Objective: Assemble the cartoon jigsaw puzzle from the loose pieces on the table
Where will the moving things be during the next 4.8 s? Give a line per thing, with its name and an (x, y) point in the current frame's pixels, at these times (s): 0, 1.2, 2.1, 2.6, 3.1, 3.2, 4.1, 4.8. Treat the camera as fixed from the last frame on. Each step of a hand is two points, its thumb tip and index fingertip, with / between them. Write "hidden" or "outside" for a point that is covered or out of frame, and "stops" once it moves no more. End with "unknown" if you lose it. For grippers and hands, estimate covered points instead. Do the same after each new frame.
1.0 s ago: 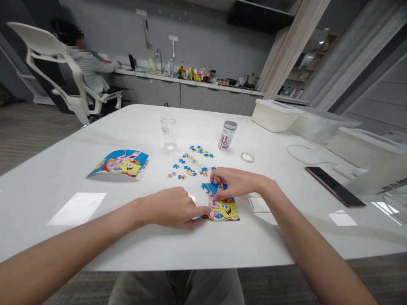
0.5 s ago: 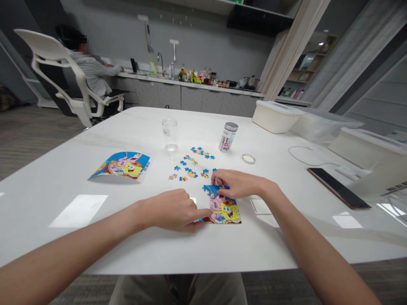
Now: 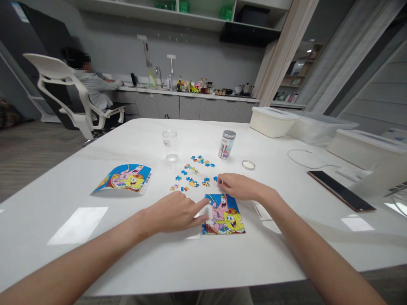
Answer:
blue jigsaw piece: (216, 179) (214, 175) (209, 175) (203, 174) (203, 174) (203, 174) (203, 174) hidden
left hand: (203, 215)/(202, 204) (166, 182)/(167, 187) (173, 182)/(175, 186) (179, 187)/(179, 188) (180, 190)/(188, 185) (181, 189)/(185, 184) (178, 187)/(179, 184) (177, 188)/(179, 185)
right hand: (222, 185)/(223, 188) (217, 184)/(214, 184) (224, 185)/(208, 179) (220, 184)/(207, 182) (216, 187)/(203, 185) (216, 187)/(203, 185) (210, 186)/(202, 183) (212, 188)/(210, 187)

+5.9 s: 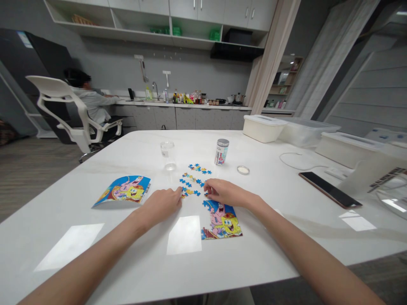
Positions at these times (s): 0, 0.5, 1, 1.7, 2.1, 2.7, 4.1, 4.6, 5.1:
blue and yellow jigsaw piece: (206, 193) (207, 188) (208, 185) (207, 187) (208, 185) (207, 184) stops
right hand: (209, 196)/(206, 193) (210, 194)/(207, 197) (207, 182)/(205, 180) (207, 187)/(207, 179) (210, 186)/(207, 178) (207, 188)/(207, 179) (207, 186)/(208, 178) (211, 190)/(209, 178) (204, 184)/(208, 178)

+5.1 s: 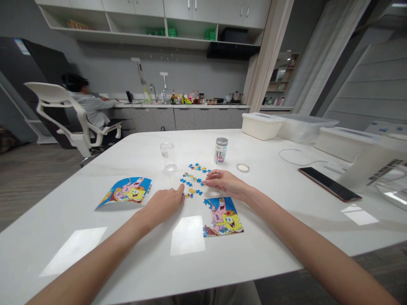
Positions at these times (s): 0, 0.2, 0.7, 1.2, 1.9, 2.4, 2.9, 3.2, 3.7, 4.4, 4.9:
blue and yellow jigsaw piece: (206, 182) (208, 182) (208, 182) (207, 181) (207, 181) (206, 182) (206, 181) (209, 182) (206, 183) (207, 187) (205, 194)
left hand: (182, 195)/(180, 193) (182, 196)/(180, 194) (182, 196)/(180, 194) (181, 196)/(180, 194) (182, 196)/(180, 193) (173, 192)/(170, 194) (176, 194)/(176, 193) (177, 194)/(176, 192) (177, 194)/(176, 192) (176, 194)/(176, 194) (195, 198)/(191, 189)
right hand: (204, 183)/(208, 177) (204, 182)/(208, 177) (207, 183)/(208, 176) (206, 181)/(208, 176) (207, 185)/(209, 176) (207, 184)/(210, 177) (208, 187)/(209, 178) (209, 188)/(209, 178) (206, 187)/(208, 180) (204, 183)/(206, 181) (205, 192)/(204, 183)

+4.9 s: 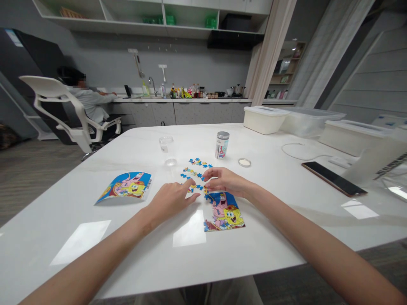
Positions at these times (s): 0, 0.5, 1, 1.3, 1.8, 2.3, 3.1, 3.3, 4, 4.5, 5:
blue and yellow jigsaw piece: (205, 190) (199, 185) (200, 182) (198, 183) (197, 183) (199, 184) (198, 185) (198, 185) hidden hidden hidden
orange and blue jigsaw piece: hidden hidden hidden hidden hidden hidden hidden hidden (184, 183) (178, 190) (178, 190)
left hand: (196, 194)/(192, 185) (196, 190)/(196, 184) (193, 187)/(196, 180) (197, 190)/(192, 187) (193, 187)/(192, 187) (198, 190)/(195, 183) (198, 191)/(194, 185) (196, 189)/(195, 184) (187, 185)/(190, 187) (150, 239)/(155, 205) (182, 184)/(172, 184)
right hand: (206, 187)/(204, 178) (200, 188)/(201, 182) (197, 192)/(200, 185) (197, 187)/(201, 184) (195, 188)/(200, 186) (198, 183)/(200, 184) (198, 189)/(201, 184) (199, 189)/(202, 186) (203, 184)/(204, 183) (208, 185)/(205, 186) (207, 186)/(204, 186)

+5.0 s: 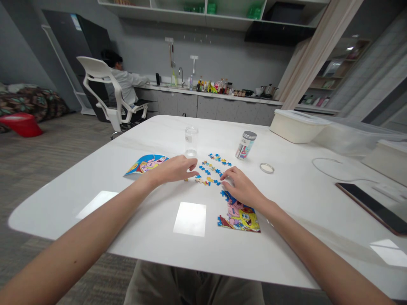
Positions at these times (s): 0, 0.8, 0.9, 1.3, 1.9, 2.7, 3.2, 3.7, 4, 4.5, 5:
orange and blue jigsaw piece: (198, 180) (207, 181) (207, 180) (205, 180) (203, 181) (193, 178) hidden hidden hidden hidden hidden
left hand: (202, 174)/(191, 172) (205, 182)/(208, 181) (206, 182)/(208, 180) (206, 181)/(206, 181) (202, 177)/(202, 178) (189, 176)/(187, 180) (197, 175)/(196, 179) (210, 181)/(205, 180) (209, 182)/(204, 178) (207, 183)/(202, 174) (207, 179)/(204, 173)
right hand: (224, 182)/(221, 181) (218, 189)/(209, 188) (218, 189)/(209, 190) (217, 191)/(208, 191) (218, 188)/(212, 191) (225, 182)/(222, 182) (226, 179)/(224, 178) (227, 176)/(222, 175) (229, 176)/(224, 174) (224, 178)/(220, 174) (222, 177)/(217, 173)

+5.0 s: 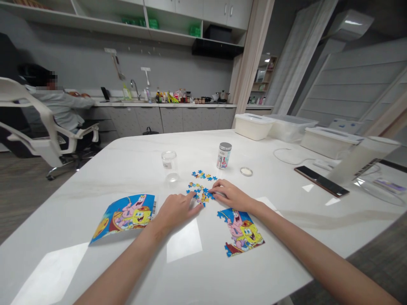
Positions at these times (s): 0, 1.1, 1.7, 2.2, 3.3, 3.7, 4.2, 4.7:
left hand: (200, 204)/(193, 197) (200, 204)/(195, 197) (196, 198)/(194, 195) (196, 199)/(194, 195) (194, 201)/(195, 201) (193, 203)/(193, 202) (193, 205)/(194, 203) (194, 204)/(193, 206)
right hand: (214, 197)/(207, 193) (213, 199)/(208, 194) (214, 200)/(208, 196) (209, 195)/(206, 191) (211, 189)/(207, 190) (213, 189)/(209, 188) (211, 194)/(206, 193) (213, 198)/(208, 196)

